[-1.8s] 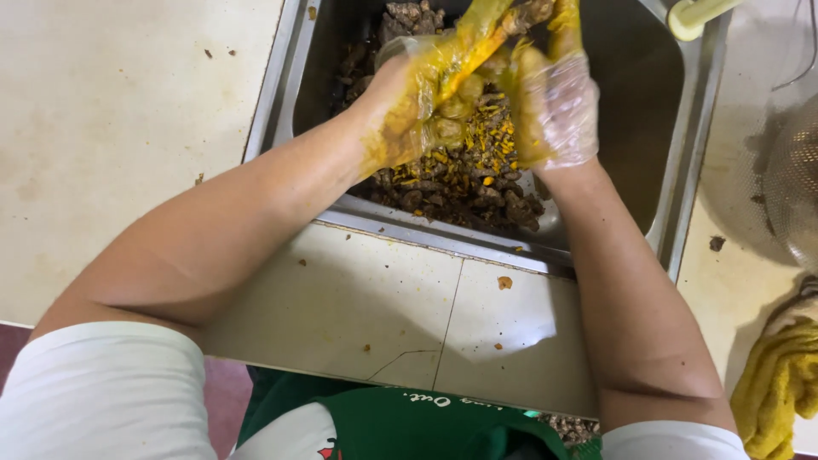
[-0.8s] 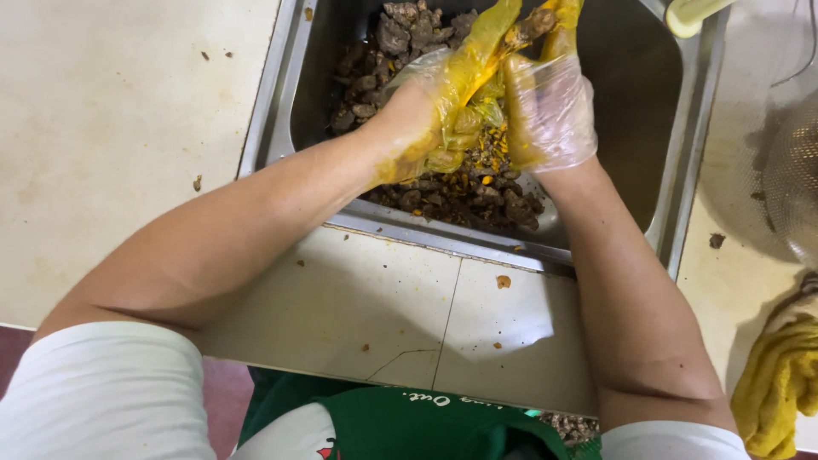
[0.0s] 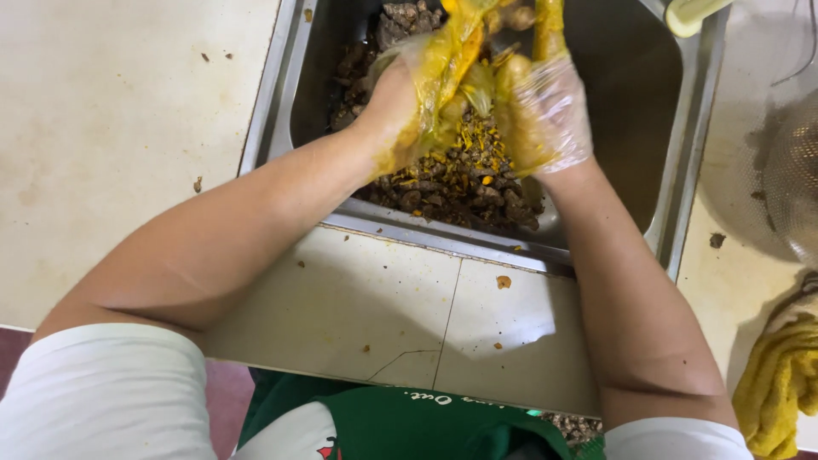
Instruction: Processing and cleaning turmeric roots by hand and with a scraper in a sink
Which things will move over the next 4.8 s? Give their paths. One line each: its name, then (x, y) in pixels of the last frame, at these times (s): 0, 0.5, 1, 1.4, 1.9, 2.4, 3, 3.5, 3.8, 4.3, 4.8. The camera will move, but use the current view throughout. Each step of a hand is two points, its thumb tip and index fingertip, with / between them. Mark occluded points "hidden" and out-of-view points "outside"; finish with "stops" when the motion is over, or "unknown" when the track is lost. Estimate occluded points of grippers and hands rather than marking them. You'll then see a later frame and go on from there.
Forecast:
long orange turmeric root: (473, 46) (486, 49) (489, 61) (493, 66) (489, 55) (498, 59) (478, 67) (483, 51) (494, 66) (477, 51) (491, 57)
small steel knife: (501, 56) (509, 62) (511, 58) (513, 56) (516, 52) hidden hidden (509, 57) (509, 55) (510, 53) (512, 108)
left hand: (446, 49)/(463, 49) (464, 64)/(477, 65) (463, 71)/(477, 71) (466, 67)/(477, 66) (463, 70)/(474, 68) (466, 66)/(485, 77) (452, 52)/(491, 85) (458, 50)/(482, 52) (474, 65)/(495, 54) (448, 51)/(466, 71) (477, 62)/(501, 46)
right hand: (504, 65)/(530, 7) (486, 79)/(534, 19) (500, 69)/(521, 70) (504, 61)/(523, 48) (483, 69)/outside (520, 52)/outside (522, 63)/(531, 10) (487, 77)/(522, 1) (516, 55)/outside (495, 74)/(531, 4) (502, 65)/outside

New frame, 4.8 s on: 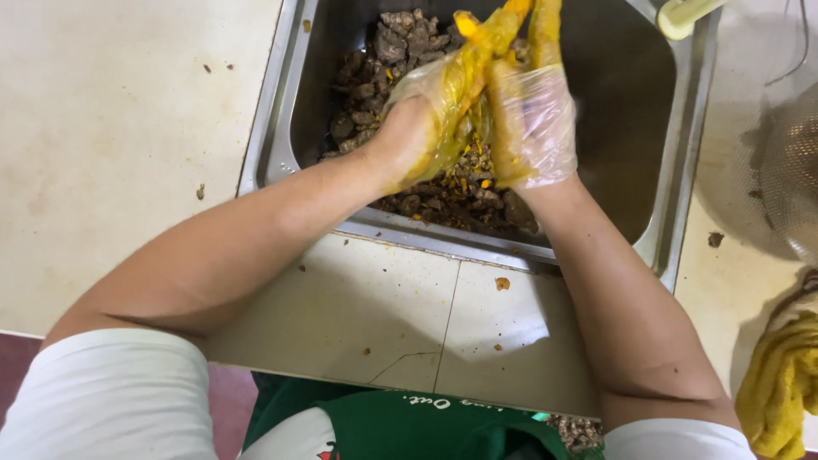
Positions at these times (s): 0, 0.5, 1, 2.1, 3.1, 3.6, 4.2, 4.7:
long orange turmeric root: (483, 61) (486, 62) (497, 61) (452, 33) (455, 56) (419, 14) (454, 61) (430, 15)
small steel knife: (504, 110) (507, 161) hidden (519, 137) (479, 84) (452, 25) (497, 76) (458, 31)
left hand: (469, 66)/(493, 51) (467, 63)/(496, 61) (481, 77)/(500, 86) (449, 13)/(447, 73) (456, 40)/(470, 55) outside/(451, 35) (456, 50)/(479, 86) (425, 0)/(456, 41)
right hand: (493, 68)/outside (515, 66)/(521, 2) (526, 62)/(503, 60) (531, 42)/(521, 27) (546, 36)/(547, 36) (474, 70)/(490, 30) (626, 7)/(566, 33) (454, 117)/(475, 111)

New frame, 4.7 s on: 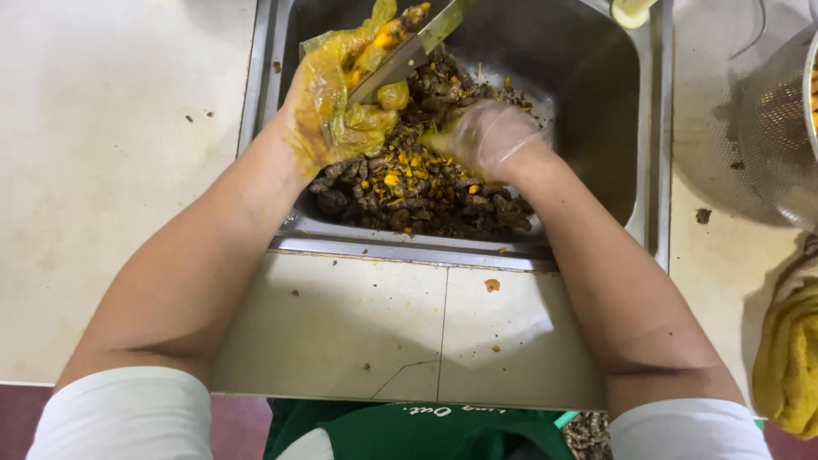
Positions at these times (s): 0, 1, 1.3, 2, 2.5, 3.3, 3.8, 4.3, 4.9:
long orange turmeric root: (381, 43) (403, 57) (419, 87) (428, 98) (433, 91) (442, 91) (376, 47) (418, 61) (444, 59)
small steel knife: (409, 54) (440, 82) (436, 77) (439, 62) (442, 67) (460, 50) (424, 77) (425, 70) (472, 72)
left hand: (375, 31)/(408, 64) (390, 45)/(405, 75) (406, 73)/(419, 98) (420, 85)/(428, 99) (428, 91)/(433, 115) (434, 110)/(423, 142) (359, 34)/(374, 54) (398, 58)/(403, 79) (404, 68)/(410, 90)
right hand: (425, 132)/(447, 123) (469, 70)/(488, 7) (442, 96)/(459, 111) (455, 88)/(463, 30) (459, 94)/(456, 45) (466, 63)/(465, 83) (438, 96)/(447, 31) (439, 90)/(477, 23) (493, 47)/outside

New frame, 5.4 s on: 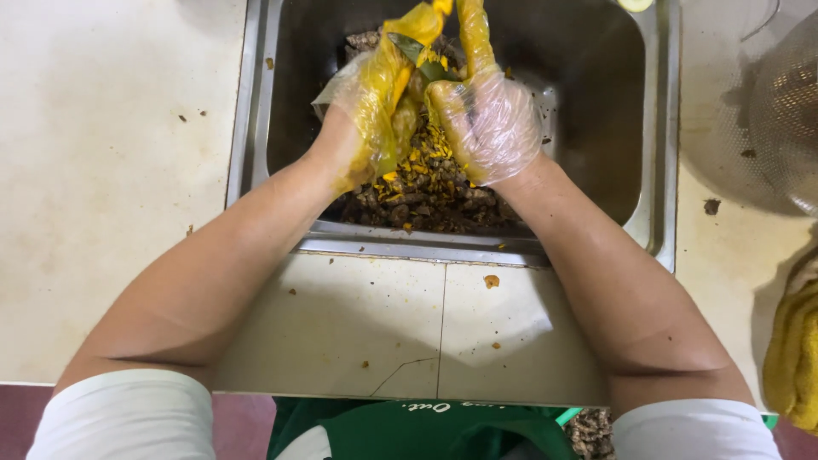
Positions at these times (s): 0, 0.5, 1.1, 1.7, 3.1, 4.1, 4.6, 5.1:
long orange turmeric root: (412, 61) (442, 85) (438, 87) (430, 77) (450, 72) (419, 40) (418, 37) (443, 64)
small steel knife: (427, 66) hidden hidden hidden (511, 102) (445, 68) (444, 57) (491, 81)
left hand: (393, 55)/(403, 67) (426, 71)/(456, 85) (430, 74)/(443, 103) (419, 68)/(439, 102) (389, 37)/(416, 65) (408, 48)/(407, 41) (402, 31)/(407, 31) (403, 53)/(413, 57)
right hand: (440, 86)/(475, 15) (485, 48)/outside (488, 42)/(488, 24) (479, 41)/(477, 24) (506, 22)/(494, 24) (462, 73)/(435, 130) (461, 74)/(433, 91) (496, 28)/(466, 30)

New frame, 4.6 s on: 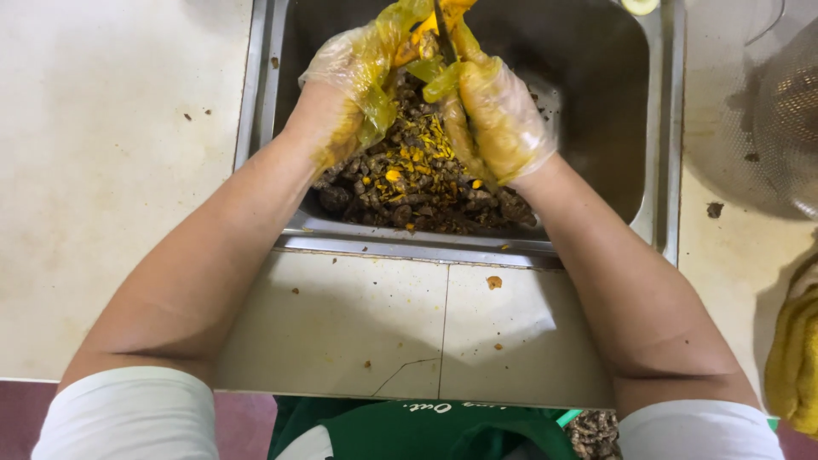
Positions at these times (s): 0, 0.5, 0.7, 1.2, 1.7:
long orange turmeric root: (424, 36) (448, 64) (441, 82) (480, 23) (372, 89)
small steel knife: (450, 56) (496, 81) (505, 47) (500, 130) (393, 96)
left hand: (408, 30)/(413, 30) (409, 52)/(418, 57) (405, 62)/(409, 78) (416, 45)/(412, 12) (361, 29)/(394, 39)
right hand: (467, 74)/(439, 91) (502, 28)/(472, 30) (480, 39)/(476, 42) (515, 22)/(497, 37) (404, 104)/(426, 22)

